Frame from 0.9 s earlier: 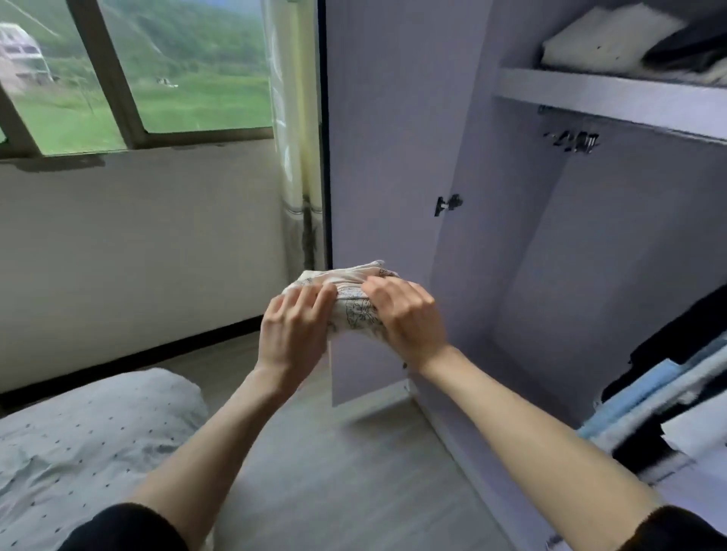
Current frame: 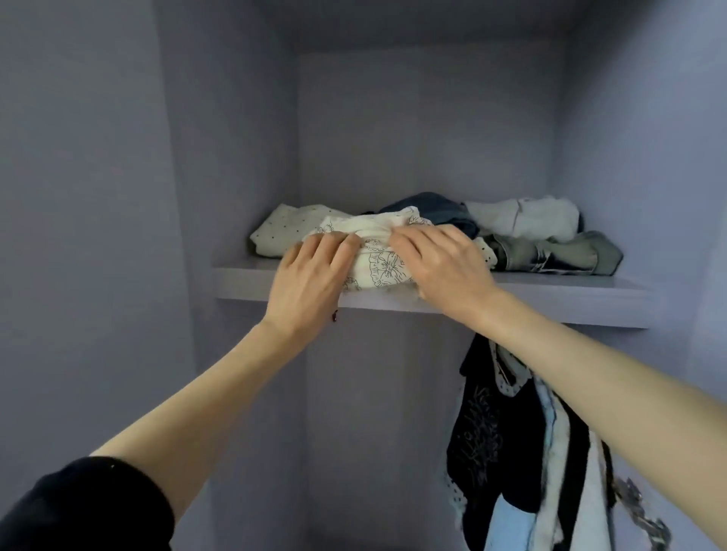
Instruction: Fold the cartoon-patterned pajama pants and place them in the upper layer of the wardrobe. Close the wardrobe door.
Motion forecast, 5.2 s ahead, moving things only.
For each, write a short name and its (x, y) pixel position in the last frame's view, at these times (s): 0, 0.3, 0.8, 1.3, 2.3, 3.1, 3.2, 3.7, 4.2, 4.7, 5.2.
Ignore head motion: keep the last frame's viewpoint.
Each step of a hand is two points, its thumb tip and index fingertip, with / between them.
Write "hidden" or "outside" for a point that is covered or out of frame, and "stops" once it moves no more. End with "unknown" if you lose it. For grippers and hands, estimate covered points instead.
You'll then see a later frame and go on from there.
folded white cartoon-patterned pajama pants: (369, 250) (350, 182) (314, 177) (320, 222) (317, 216) (317, 216) (317, 216) (317, 216) hidden hidden hidden
wardrobe door with long black handle: (85, 250) (85, 250) (85, 250) (85, 250) (85, 250) (85, 250) outside outside (172, 275) (236, 250) (394, 404)
left hand: (317, 286)/(342, 245) (307, 211)/(327, 180) (285, 200)/(303, 173) (317, 223)/(323, 215) (318, 338)/(329, 312) outside outside outside (268, 371)/(292, 317) (344, 344)/(352, 297) (349, 352)/(361, 305)
right hand: (399, 270)/(397, 247) (382, 187)/(370, 180) (339, 187)/(331, 179) (325, 227)/(326, 220) (391, 330)/(386, 307) outside outside (23, 469)/(70, 386) (294, 422)/(318, 352) (395, 358)/(410, 301) (408, 343)/(410, 292)

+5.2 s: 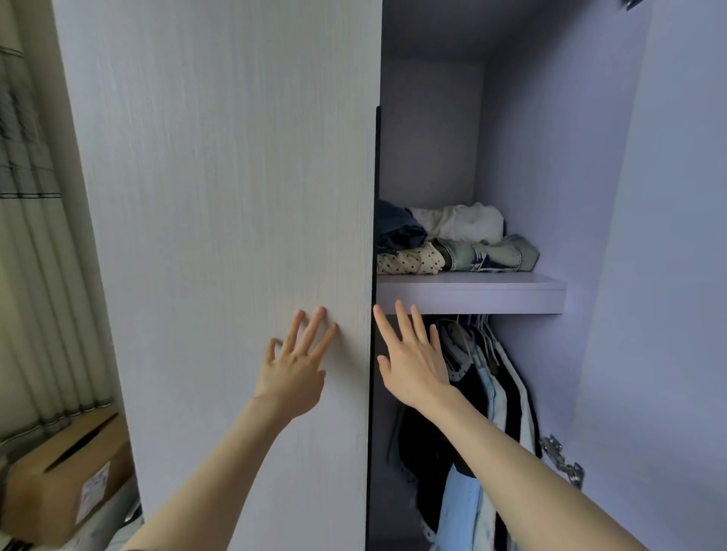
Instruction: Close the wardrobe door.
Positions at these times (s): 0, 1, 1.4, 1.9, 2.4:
plain wardrobe door with lilac inner face: (665, 307) (665, 307) outside (617, 371) (505, 293)
left hand: (323, 365)/(333, 317) outside outside (493, 498)/(428, 402) (391, 394)/(344, 327)
right hand: (381, 350)/(381, 301) outside outside (526, 484)/(501, 414) (420, 398)/(412, 344)

